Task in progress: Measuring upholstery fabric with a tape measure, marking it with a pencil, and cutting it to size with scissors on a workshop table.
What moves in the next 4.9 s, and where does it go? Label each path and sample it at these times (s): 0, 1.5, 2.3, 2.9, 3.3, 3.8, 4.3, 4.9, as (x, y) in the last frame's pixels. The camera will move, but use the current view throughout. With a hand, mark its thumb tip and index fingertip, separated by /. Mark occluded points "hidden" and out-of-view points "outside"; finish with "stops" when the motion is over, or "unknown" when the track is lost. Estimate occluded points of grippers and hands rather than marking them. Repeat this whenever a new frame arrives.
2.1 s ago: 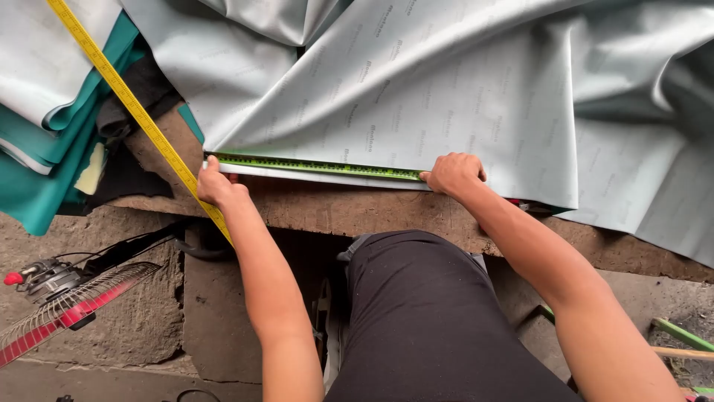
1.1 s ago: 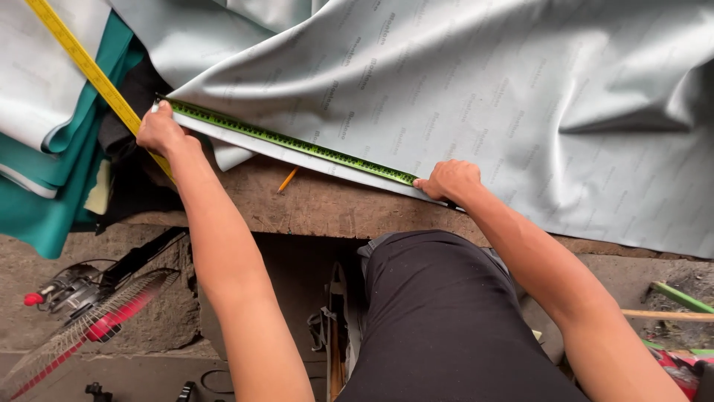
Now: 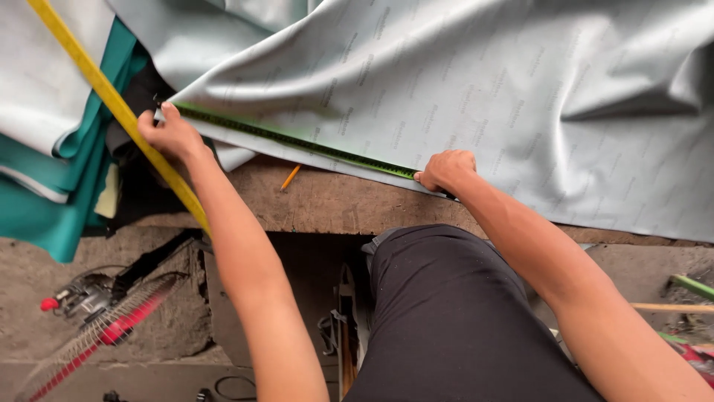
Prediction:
green tape measure: (307, 146) (355, 159) (348, 159) (352, 160) (358, 161) (365, 163) stops
red-handled scissors: hidden hidden (525, 224) (518, 223) (511, 220) (459, 248) (425, 116) (427, 106)
left hand: (161, 101)/(146, 108) (403, 166)/(380, 165) (405, 166)/(380, 163) (514, 240)/(520, 222) (508, 239)/(506, 223) (430, 267)/(420, 266) (434, 164)/(421, 165) (484, 191)/(462, 187)
right hand: (415, 177)/(445, 175) (509, 202)/(536, 207) (492, 203)/(532, 202) (494, 202)/(524, 194) (495, 202)/(526, 195) (497, 201)/(526, 197) (501, 202)/(535, 204) (507, 202)/(532, 204)

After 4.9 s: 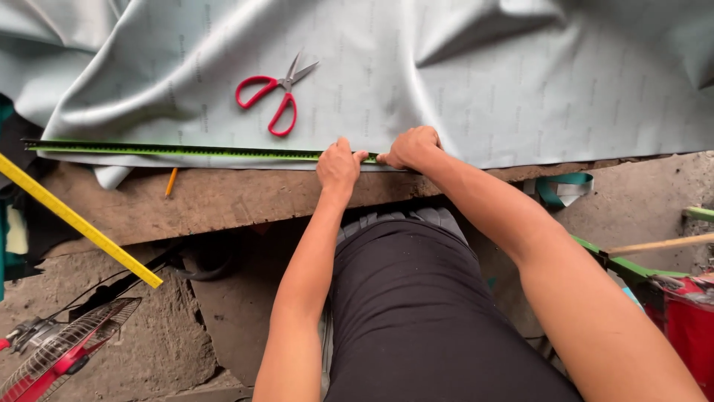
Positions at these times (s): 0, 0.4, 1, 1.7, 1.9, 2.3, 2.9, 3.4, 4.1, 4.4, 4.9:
green tape measure: (229, 152) (249, 155) (266, 157) (277, 156) (311, 154) (333, 154) (399, 150) (468, 151) (439, 152) (453, 150) (473, 146)
left hand: (367, 153)/(346, 154) (368, 151)/(347, 155) (367, 150)/(346, 153) (452, 151)/(430, 149) (447, 153)/(426, 152) (447, 152)/(427, 151) (453, 152)/(435, 150) (447, 152)/(433, 153) (500, 147)/(486, 148) (591, 144)/(570, 142) (591, 144)/(570, 142)
right hand: (381, 157)/(413, 154) (419, 157)/(450, 148) (449, 156)/(496, 147) (450, 154)/(488, 142) (455, 157)/(486, 152) (463, 149)/(498, 148) (572, 144)/(603, 140) (599, 142)/(632, 142) (598, 144)/(629, 143) (597, 141)/(622, 139) (597, 143)/(621, 143)

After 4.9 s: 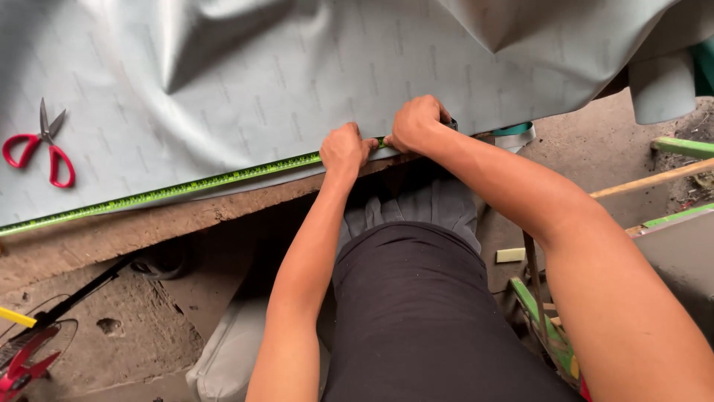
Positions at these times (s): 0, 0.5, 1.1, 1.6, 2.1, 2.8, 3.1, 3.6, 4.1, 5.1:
green tape measure: (223, 179) (252, 180) (298, 167) (305, 166) (309, 164) (309, 155) (366, 148) (389, 147) (393, 144) (400, 140)
large grey-backed upholstery fabric: (324, 78) (324, 78) (324, 78) (324, 78) (324, 78) (324, 78) (324, 78) (518, 9) (530, 2) outside
left hand: (376, 145)/(358, 145) (380, 147)/(360, 143) (378, 149)/(363, 147) (379, 147)/(362, 148) (382, 143)/(359, 150) (484, 149)/(477, 150) (502, 135)/(494, 137) (496, 129)/(497, 131) (500, 124)/(493, 126) (490, 117)/(485, 122)
right hand: (389, 140)/(421, 134) (438, 128)/(465, 112) (510, 114)/(545, 95) (510, 109)/(542, 87) (505, 111)/(537, 90) (502, 109)/(526, 88) (504, 110)/(524, 87) (511, 116)/(527, 89) (520, 111)/(528, 90) (519, 110)/(526, 99)

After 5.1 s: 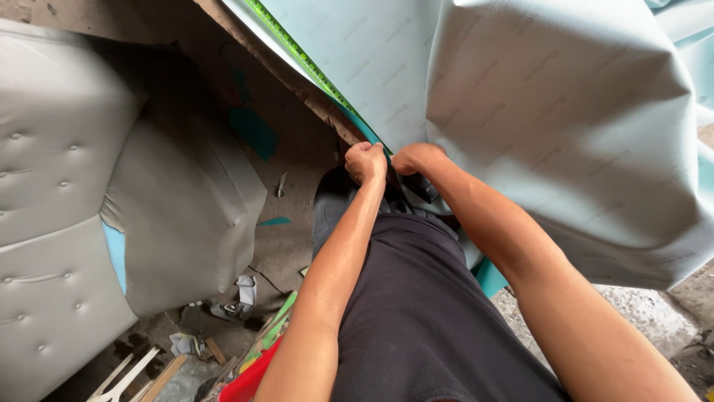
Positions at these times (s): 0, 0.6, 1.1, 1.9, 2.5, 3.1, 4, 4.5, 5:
green tape measure: (318, 76) (284, 37) outside (252, 9) (255, 20) (260, 17) (244, 35) (244, 35) (260, 52)
large grey-backed upholstery fabric: (491, 112) (481, 102) (415, 60) (391, 38) (404, 32) (397, 36) (386, 45) (385, 53) (385, 53)
left hand: (379, 146)/(374, 145) (370, 135)/(369, 136) (342, 101)/(341, 103) (308, 68)/(309, 70) (307, 72)/(308, 75) (308, 72)/(309, 75) (311, 73)/(295, 63) (381, 151)/(367, 130) (381, 154)/(367, 131)
right hand: (391, 159)/(407, 166) (392, 155)/(419, 162) (379, 142)/(407, 152) (388, 156)/(421, 168) (407, 159)/(417, 165) (395, 164)/(414, 174) (400, 173)/(409, 174) (399, 161)/(412, 169) (410, 181)/(435, 197)

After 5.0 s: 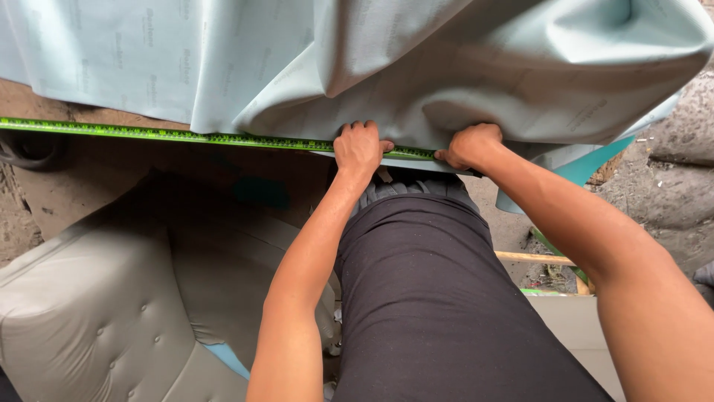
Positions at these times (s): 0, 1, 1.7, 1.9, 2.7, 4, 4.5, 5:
green tape measure: (234, 140) (165, 141) (153, 131) hidden hidden (237, 138) (227, 147) (232, 147)
orange pencil: hidden hidden outside outside hidden (396, 148) (401, 156) (402, 163)
left hand: (393, 147)/(368, 137) (394, 148)/(376, 143) outside outside (77, 9)/outside (400, 143)/(404, 142) (403, 146)/(407, 146) (404, 147)/(410, 147)
right hand: (436, 153)/(467, 149) (431, 151)/(462, 160) (433, 96)/(467, 91) unknown

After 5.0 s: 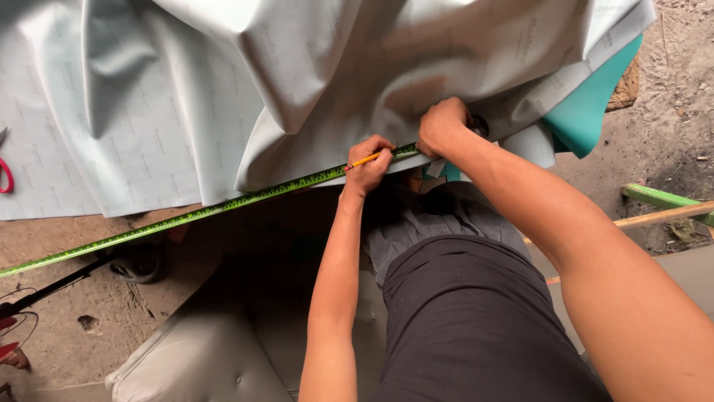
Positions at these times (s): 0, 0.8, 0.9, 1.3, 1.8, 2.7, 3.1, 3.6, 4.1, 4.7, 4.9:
green tape measure: (234, 203) (227, 216) (218, 224) (242, 240) (205, 270) (243, 297) (182, 281) (84, 286) (24, 298) outside outside
orange pencil: (368, 159) (370, 192) (370, 210) (356, 253) (329, 280) (229, 329) (162, 327) (58, 335) outside outside outside
left hand: (385, 147)/(391, 145) (379, 160)/(373, 164) (383, 179)/(379, 179) (372, 231)/(364, 227) (352, 249)/(348, 244) (251, 292)/(252, 292) (188, 289)/(191, 287) (100, 294)/(97, 296) (30, 277)/(41, 277) outside outside
right hand: (415, 139)/(441, 134) (424, 160)/(460, 147) (436, 187)/(474, 177) (448, 236)/(460, 233) (402, 247)/(417, 249) (250, 296)/(243, 291) (180, 279)/(185, 264) (77, 281)/(75, 271) (28, 269)/(37, 256) outside outside

